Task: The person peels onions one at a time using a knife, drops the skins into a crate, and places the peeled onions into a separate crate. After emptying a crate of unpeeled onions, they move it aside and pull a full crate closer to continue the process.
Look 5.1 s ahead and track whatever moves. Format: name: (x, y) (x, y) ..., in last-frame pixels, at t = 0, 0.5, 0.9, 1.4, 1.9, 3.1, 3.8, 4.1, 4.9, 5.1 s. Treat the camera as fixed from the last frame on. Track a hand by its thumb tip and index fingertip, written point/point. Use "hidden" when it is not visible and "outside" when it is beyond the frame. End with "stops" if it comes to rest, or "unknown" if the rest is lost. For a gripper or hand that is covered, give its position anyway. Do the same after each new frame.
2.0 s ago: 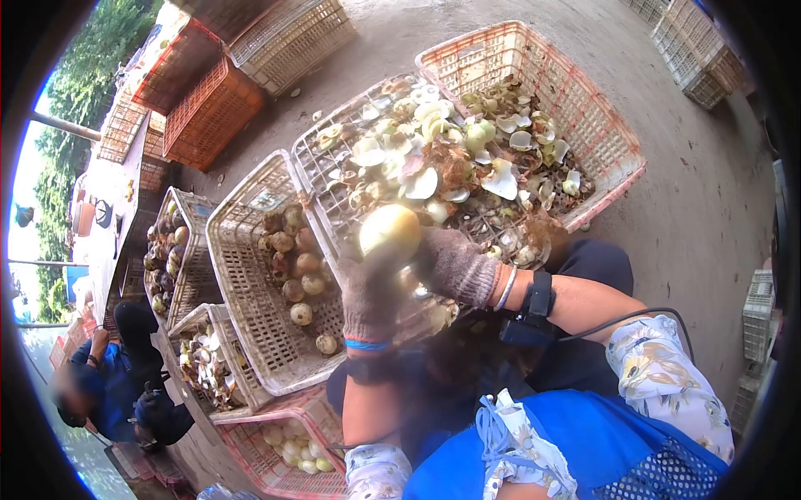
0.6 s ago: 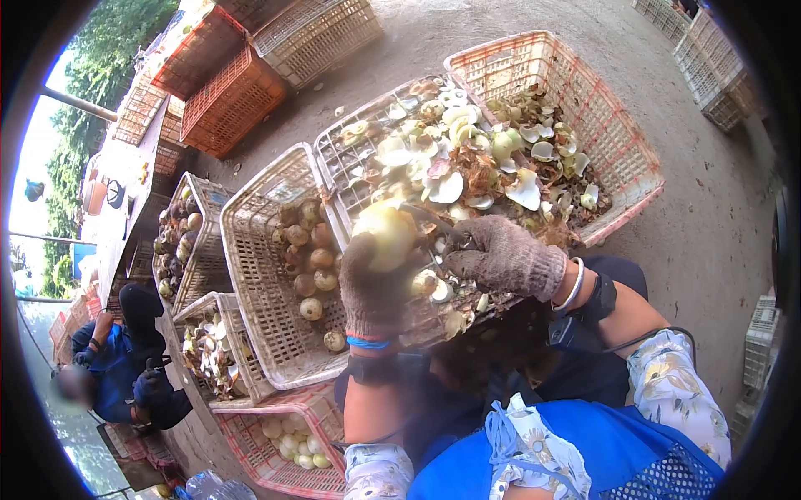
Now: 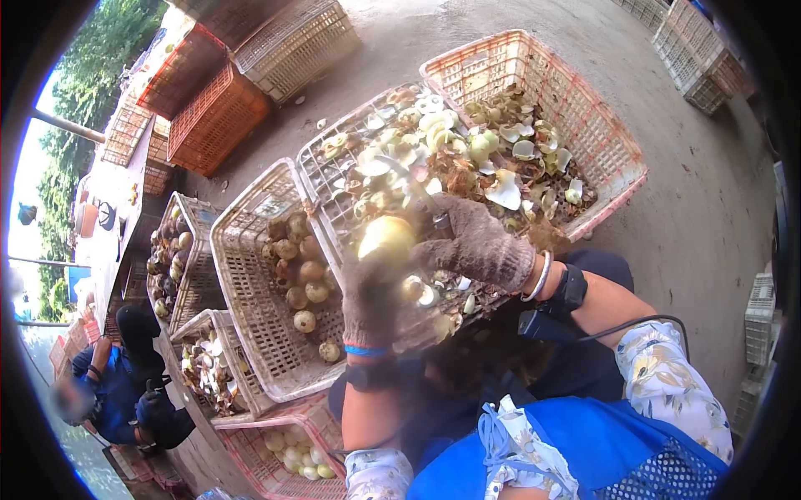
curved knife: (411, 185) (416, 166) (432, 179) (479, 120) hidden (460, 155) (463, 172) (464, 179) (457, 179) (465, 178)
pale yellow onion: (387, 244) (385, 248) (421, 250) (421, 242) (404, 249) (443, 244) hidden hidden (450, 254) (438, 238)
left hand: (395, 259)/(387, 227) (398, 263)/(382, 227) (425, 266)/(399, 225) (430, 252)/(419, 222) (426, 263)/(382, 229) (457, 217)/(449, 194) (537, 197)/(526, 184) (520, 204)/(510, 190) (462, 225)/(459, 210) (445, 249)/(428, 214)
right hand: (412, 252)/(418, 228) (421, 217)/(422, 183) (439, 231)/(428, 210) (449, 178)/(446, 166) (419, 253)/(406, 211) (462, 209)/(456, 208) (470, 244)/(464, 230) (457, 247)/(455, 234) (458, 236)/(463, 227) (464, 231)/(466, 215)

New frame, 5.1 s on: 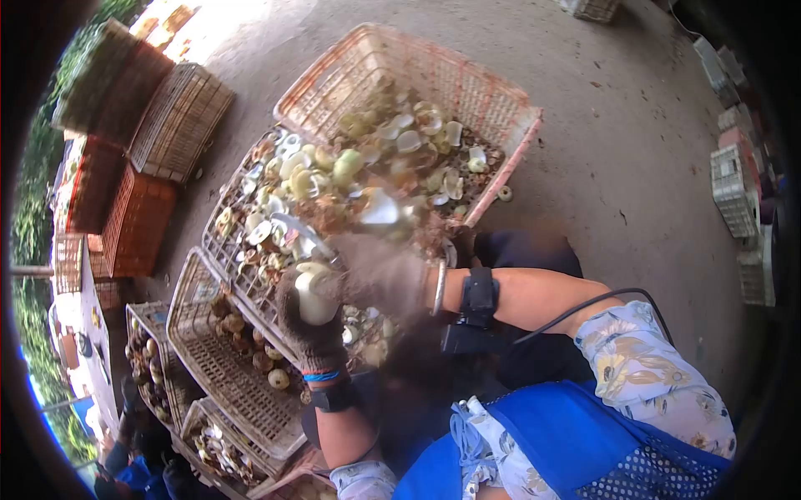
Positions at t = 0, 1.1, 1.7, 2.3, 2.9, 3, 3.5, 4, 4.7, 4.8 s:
curved knife: (304, 234) (270, 272) (282, 268) (306, 218) (325, 182) (316, 191) (280, 284) (243, 312) (279, 348) (284, 345)
pale yellow onion: (314, 292) (292, 293) (289, 326) hidden hidden hidden hidden hidden hidden hidden
yellowish onion: (278, 379) (278, 379) (278, 379) (278, 379) (268, 381) (268, 381) (236, 371) (205, 368) (219, 351) (222, 355)
left hand: (328, 297)/(293, 277) (288, 297)/(283, 272) (299, 321)/(291, 302) (269, 496)/outside (272, 374)/(270, 377) (275, 376)/(272, 378) (218, 376)/(229, 361) (182, 406)/(191, 346) (229, 369)/(200, 337) (237, 361)/(196, 343)
right hand: (316, 289)/(325, 265) (295, 313)/(271, 260) (312, 306)/(289, 291) (335, 187)/(325, 168) (343, 215)/(333, 192) (335, 228)/(324, 204) (308, 297)/(283, 277) (283, 332)/(264, 301) (298, 357)/(297, 342) (302, 352)/(301, 341)

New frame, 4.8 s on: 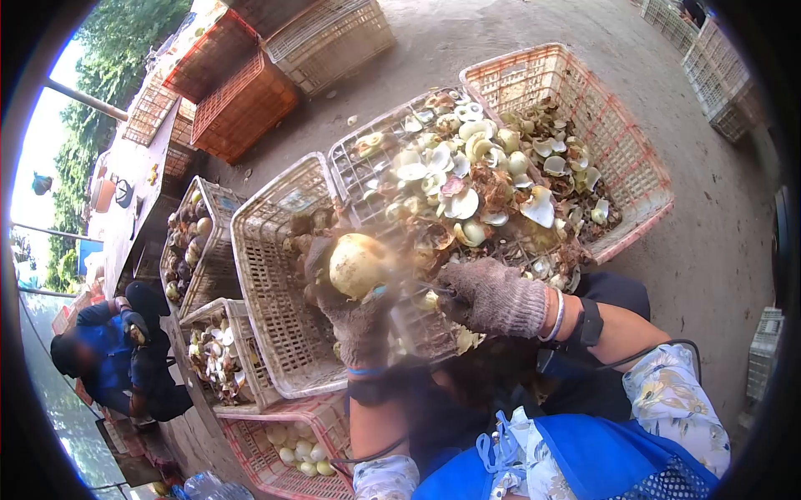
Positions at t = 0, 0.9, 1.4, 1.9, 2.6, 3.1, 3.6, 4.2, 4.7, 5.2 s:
curved knife: (428, 287) (437, 263) (463, 253) (451, 205) (453, 191) (466, 193) (435, 268) (427, 275) (433, 273) (437, 233)
yellowish onion: (360, 265) (393, 269) (423, 264) (433, 276) (421, 261) (415, 260) (416, 254) (406, 263) (416, 267) (416, 273)
left hand: (389, 279)/(328, 238) (422, 272)/(402, 241) (425, 274)/(435, 251) (439, 291)/(419, 233) (439, 271)/(424, 235) (428, 275)/(413, 236) (448, 275)/(422, 237) (449, 282)/(396, 236) (447, 285)/(412, 238) (446, 295)/(425, 252)
right hand: (446, 302)/(448, 291) (460, 313)/(468, 316) (454, 261)/(449, 249) (459, 277)/(451, 266) (462, 249)/(466, 197) (488, 222)/(491, 204) (472, 276)/(472, 262) (461, 280)/(461, 265) (464, 271)/(461, 256) (481, 237)/(478, 224)

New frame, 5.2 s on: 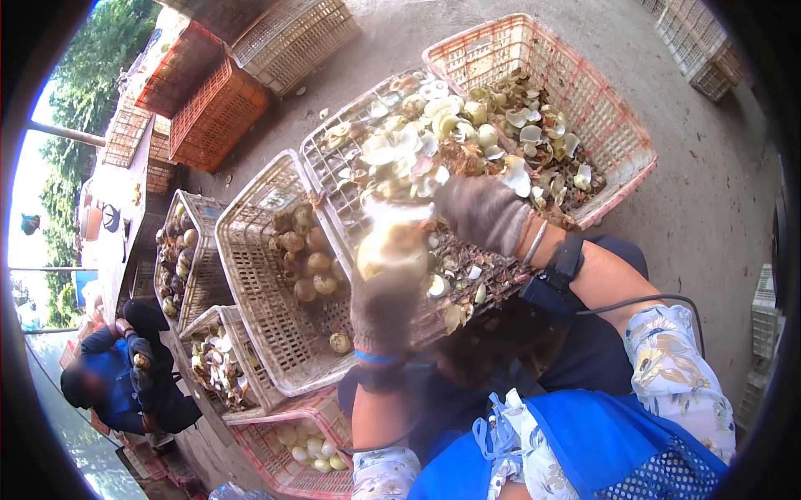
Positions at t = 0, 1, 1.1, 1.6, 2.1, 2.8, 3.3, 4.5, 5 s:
curved knife: (407, 212) (405, 256) (403, 261) (396, 252) (419, 225) (504, 114) (501, 142) (415, 239) (417, 232)
yellowish onion: (392, 255) (352, 236) (348, 236) (341, 239) (366, 239) hidden hidden hidden hidden
brown onion: (318, 262) (318, 262) (318, 262) (318, 262) (318, 262) (318, 262) (310, 261) (389, 221) (366, 218)
left hand: (422, 274)/(396, 233) (380, 250)/(330, 216) (375, 250)/(323, 217) (385, 257)/(322, 214) (388, 246)/(359, 223) (270, 255)/(276, 251) (327, 259)/(307, 255) (424, 246)/(392, 198) (419, 230)/(345, 191)
right hand: (452, 211)/(448, 199) (426, 282)/(421, 263) (426, 285)/(418, 264) (432, 286)/(423, 268) (441, 256)/(436, 239) (470, 178)/(467, 163) (481, 193)/(481, 175) (462, 235)/(458, 215) (465, 243)/(462, 227)

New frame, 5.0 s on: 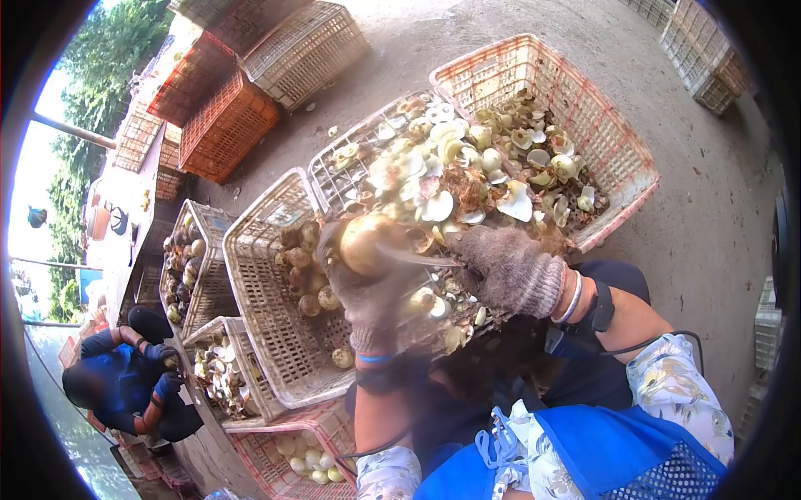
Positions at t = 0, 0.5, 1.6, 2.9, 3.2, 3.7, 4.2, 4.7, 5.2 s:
curved knife: (419, 259) (422, 258) (454, 179) (417, 280) (415, 290) (431, 239) (430, 268) (421, 288) (453, 224)
brown onion: (370, 244) (374, 253) (414, 266) (411, 258) (411, 264) (416, 267) (421, 269) (421, 269) (422, 275)
left hand: (420, 257)/(351, 218) (422, 262)/(360, 227) (442, 277)/(416, 232) (441, 275)/(426, 251) (438, 280)/(418, 249) (442, 291)/(426, 245) (445, 291)/(433, 249) (443, 284)/(420, 249) (453, 301)/(432, 256)
right hand: (464, 270)/(462, 255) (462, 264)/(460, 253) (443, 241)/(439, 240) (465, 260)/(452, 237) (459, 262)/(446, 244) (473, 236)/(466, 227) (472, 255)/(467, 244) (467, 270)/(461, 259) (486, 227)/(484, 220)

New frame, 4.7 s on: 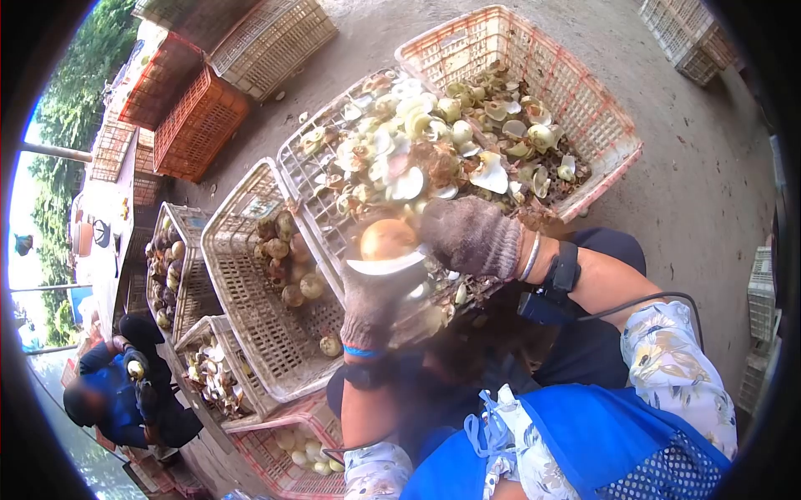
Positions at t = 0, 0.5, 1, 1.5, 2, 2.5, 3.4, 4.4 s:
curved knife: (390, 265) (421, 196) (397, 211) (393, 232) (391, 239) (387, 188) (380, 224) (389, 248)
brown onion: (389, 245) (390, 252) (341, 234) (338, 228) (329, 230) (314, 233) (343, 251) (354, 260)
left hand: (411, 260)/(386, 224) (420, 276)/(398, 231) (370, 230)/(345, 209) (374, 237)/(330, 199) (373, 244)/(303, 207) (341, 250)/(315, 217) (361, 244)/(340, 228) (342, 253)/(350, 236)
right hand: (437, 243)/(430, 232) (456, 198)/(454, 190) (421, 234)/(421, 216) (421, 252)/(416, 238) (426, 269)/(414, 251) (423, 227)/(418, 210) (420, 238)/(421, 220) (419, 265)/(426, 251)

